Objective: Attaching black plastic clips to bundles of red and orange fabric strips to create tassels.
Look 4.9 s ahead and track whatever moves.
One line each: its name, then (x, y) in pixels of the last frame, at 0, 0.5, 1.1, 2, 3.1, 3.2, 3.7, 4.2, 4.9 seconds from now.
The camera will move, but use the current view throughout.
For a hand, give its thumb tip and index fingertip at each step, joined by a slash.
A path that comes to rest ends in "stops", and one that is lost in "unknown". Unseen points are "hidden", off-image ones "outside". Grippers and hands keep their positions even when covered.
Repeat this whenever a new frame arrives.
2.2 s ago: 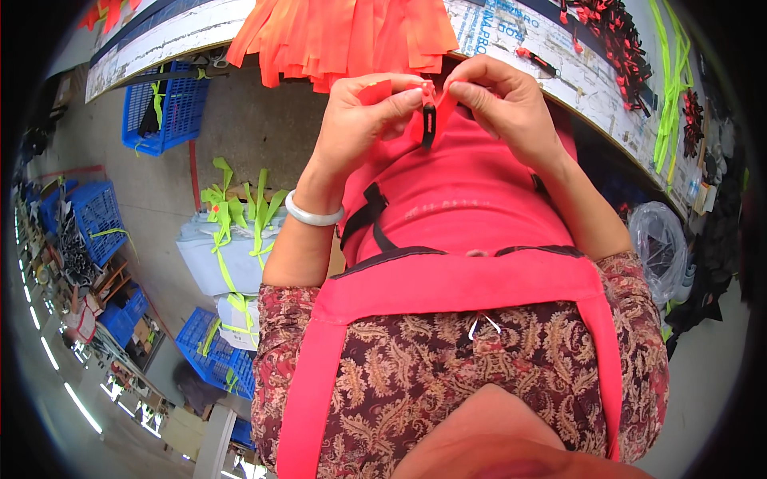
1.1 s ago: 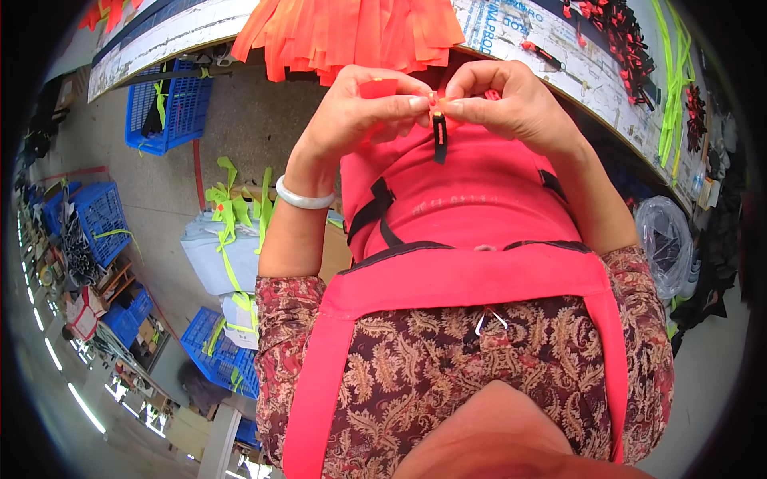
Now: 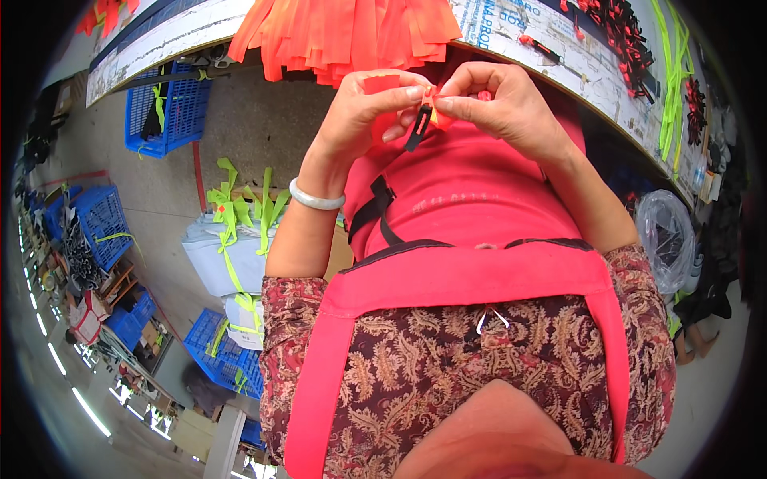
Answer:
orange fabric zipper strip: (417, 103) (419, 99) (419, 100) (427, 115) (405, 115) (405, 116) (409, 115) (414, 115) (429, 97)
black clip with red slider: (422, 122) (430, 115) (434, 114) (416, 132) (432, 133) (432, 134) (435, 135) (437, 133) (452, 117)
left hand: (418, 86)/(428, 87) (417, 84)/(426, 85) (417, 83)/(424, 83) (414, 102)/(423, 101) (427, 116)/(438, 104) (427, 117)/(440, 104) (433, 117)/(446, 105) (437, 116)/(446, 107) (447, 97)/(453, 87)
right hand: (443, 102)/(447, 107) (440, 94)/(439, 98) (443, 94)/(443, 97) (439, 108)/(441, 112) (436, 121)/(437, 103) (437, 120)/(438, 102) (442, 117)/(443, 101) (442, 115)/(444, 101) (457, 96)/(455, 86)

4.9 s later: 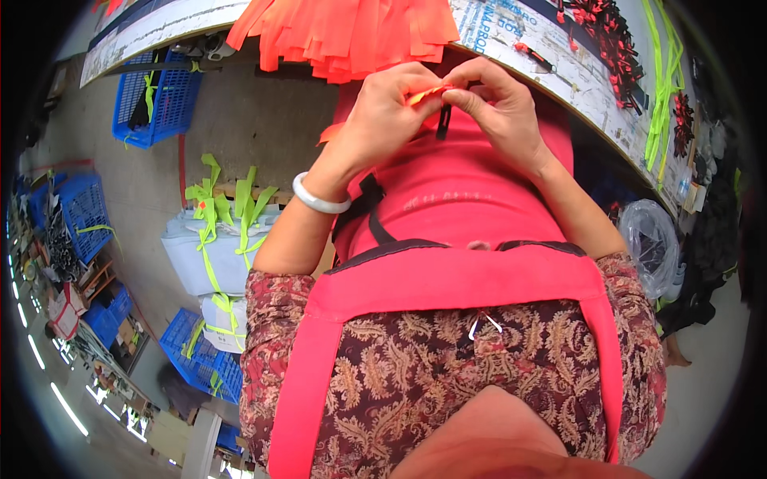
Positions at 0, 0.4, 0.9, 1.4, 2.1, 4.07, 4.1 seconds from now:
orange fabric zipper strip: (422, 96) (463, 116) (461, 113) (463, 88) (459, 64) (403, 63) (404, 62)
black clip with red slider: (443, 117) (502, 101) (492, 95) (494, 98) (452, 110) hidden hidden
left hand: (440, 97)/(446, 87) (485, 79)/(497, 85) (479, 78)/(491, 81) (492, 76)/(494, 74) (461, 48)/(464, 36) (385, 57)/(395, 57) (386, 59)/(393, 56)
right hand: (450, 96)/(449, 86) (503, 70)/(501, 77) (495, 65)/(501, 70) (503, 81)/(501, 83) (455, 93)/(447, 82) (431, 54)/(427, 51) (431, 55)/(427, 53)

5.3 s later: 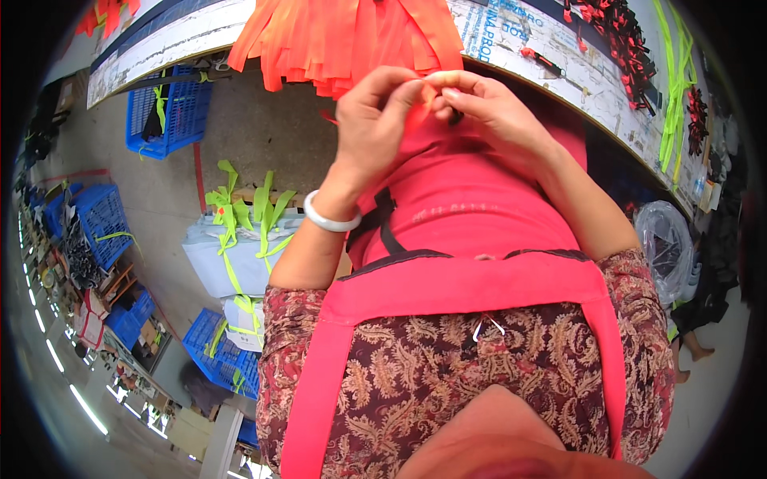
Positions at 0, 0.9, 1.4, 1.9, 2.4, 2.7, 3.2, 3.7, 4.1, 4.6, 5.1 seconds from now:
orange fabric zipper strip: (419, 110) (420, 117) (425, 103) (425, 110) (418, 111) (415, 125) (404, 124) (393, 133) (398, 132) (403, 135) (406, 120)
black clip with red slider: (454, 116) (446, 98) (462, 114) (462, 117) (435, 121) (437, 129) (419, 126) (412, 128) (413, 136) (423, 137) (433, 126)
left hand: (417, 89)/(419, 86) (427, 99)/(435, 88) (431, 105)/(437, 95) (432, 108)/(439, 100) (419, 102)/(426, 93) (416, 106)/(425, 97) (406, 99)/(415, 89) (395, 100)/(408, 95) (398, 110)/(409, 104) (403, 112)/(413, 110) (413, 116)/(419, 106)
right hand: (446, 94)/(429, 91) (452, 94)/(432, 82) (454, 89)/(441, 90) (450, 94)/(449, 98) (450, 83)/(442, 87) (439, 103)/(423, 89) (442, 89)/(428, 88) (428, 106)/(422, 108) (427, 117)/(426, 120) (426, 114)/(428, 119) (432, 103)/(425, 97)

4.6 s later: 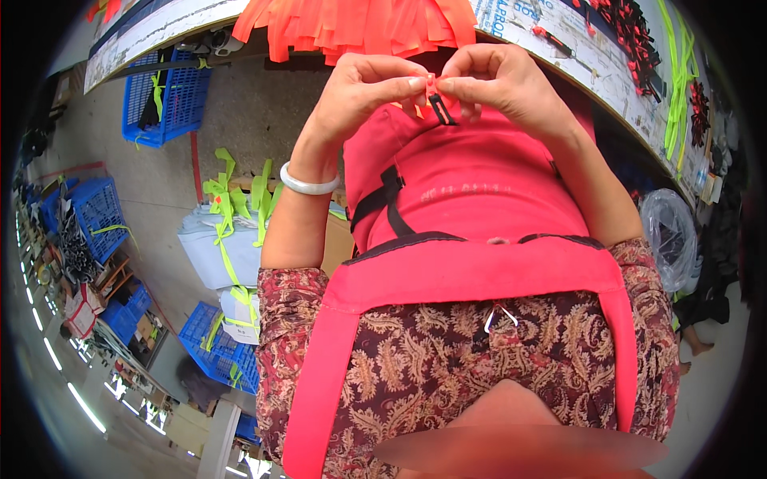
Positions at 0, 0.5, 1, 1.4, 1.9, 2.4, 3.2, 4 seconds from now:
orange fabric zipper strip: (417, 103) (422, 87) (419, 92) (423, 95) (430, 97) (445, 94) (454, 83) (500, 108)
black clip with red slider: (439, 105) (452, 94) (456, 116) (456, 119) (461, 120) (460, 123) (447, 108) (504, 69)
left hand: (418, 80)/(427, 79) (429, 84)/(435, 75) (426, 92)/(437, 81) (431, 96)/(442, 89) (438, 95)/(450, 90) (445, 94)/(464, 85) (442, 82)/(442, 78) (504, 57)/(517, 60)
right hand: (443, 81)/(443, 88) (449, 69)/(442, 64) (438, 102)/(439, 82) (438, 105)/(442, 88) (451, 99)/(452, 88) (460, 93)/(461, 81) (457, 87)/(455, 80) (522, 49)/(521, 54)

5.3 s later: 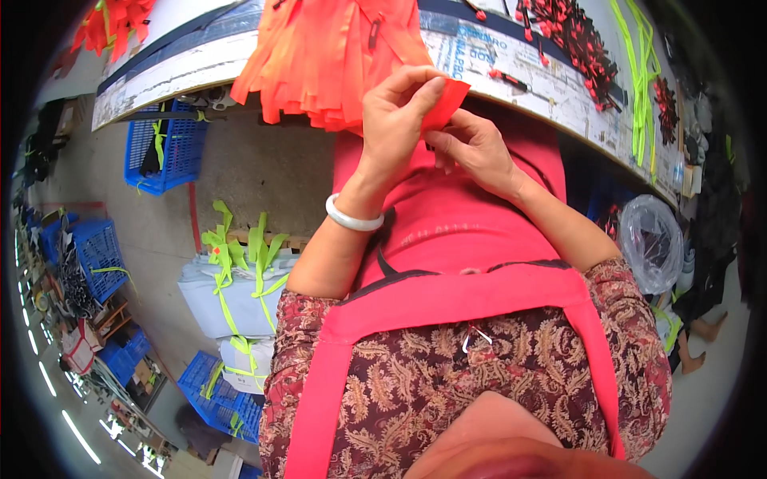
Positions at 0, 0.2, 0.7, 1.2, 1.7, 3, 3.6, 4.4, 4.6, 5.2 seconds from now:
orange fabric zipper strip: (443, 103) (427, 37) (395, 68) (365, 28) hidden hidden hidden hidden hidden hidden
black clip with red slider: (434, 83) (426, 78) (403, 44) outside outside outside hidden hidden hidden hidden
bundle of orange strips with black clips: (333, 50) (333, 50) (333, 50) (333, 50) (333, 50) (336, 32) (310, 34) (238, 38) (230, 37) (230, 37)
left hand: (441, 88)/(445, 79) (413, 119)/(405, 88) (402, 148)/(393, 116) (317, 91)/(295, 66) (430, 163)/(435, 155) outside unknown
right hand: (433, 134)/(425, 125) (423, 46)/(413, 42) (382, 12)/(397, 13) outside (462, 2)/(456, 2) outside (324, 3)/outside outside outside outside

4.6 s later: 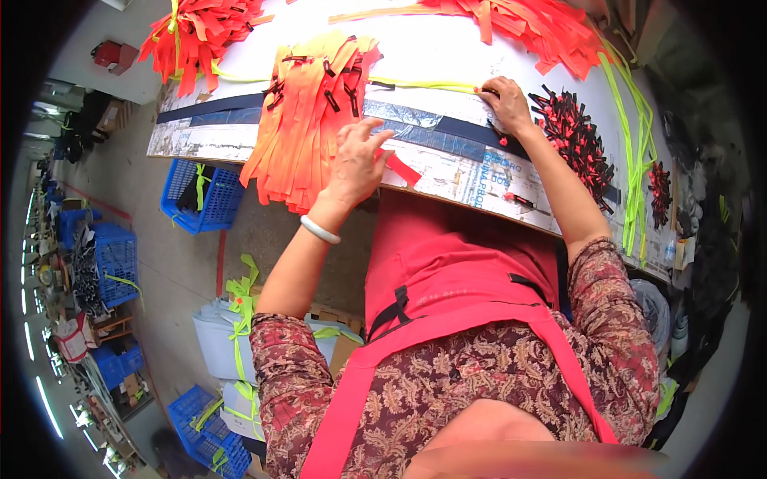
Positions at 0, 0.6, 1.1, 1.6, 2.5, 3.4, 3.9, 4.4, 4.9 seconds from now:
neon yellow fabric strip: (419, 84) (432, 79) (432, 91) (464, 86) (458, 70) stops
left hand: (387, 151)/(388, 130) (393, 156)/(391, 146) (388, 153)/(386, 142) (388, 150)/(381, 133) (405, 147)/(403, 128) (483, 157)/(486, 134) (517, 118)/(514, 96) (513, 118)/(511, 104) (503, 104)/(505, 97)
right hand: (483, 92)/(485, 86) (493, 90)/(497, 82) (535, 110)/(541, 109) (568, 115)/(571, 115) (575, 115)/(573, 113) (537, 141)/(541, 139) (551, 95)/(554, 94) (534, 90)/(536, 87) (471, 15)/outside

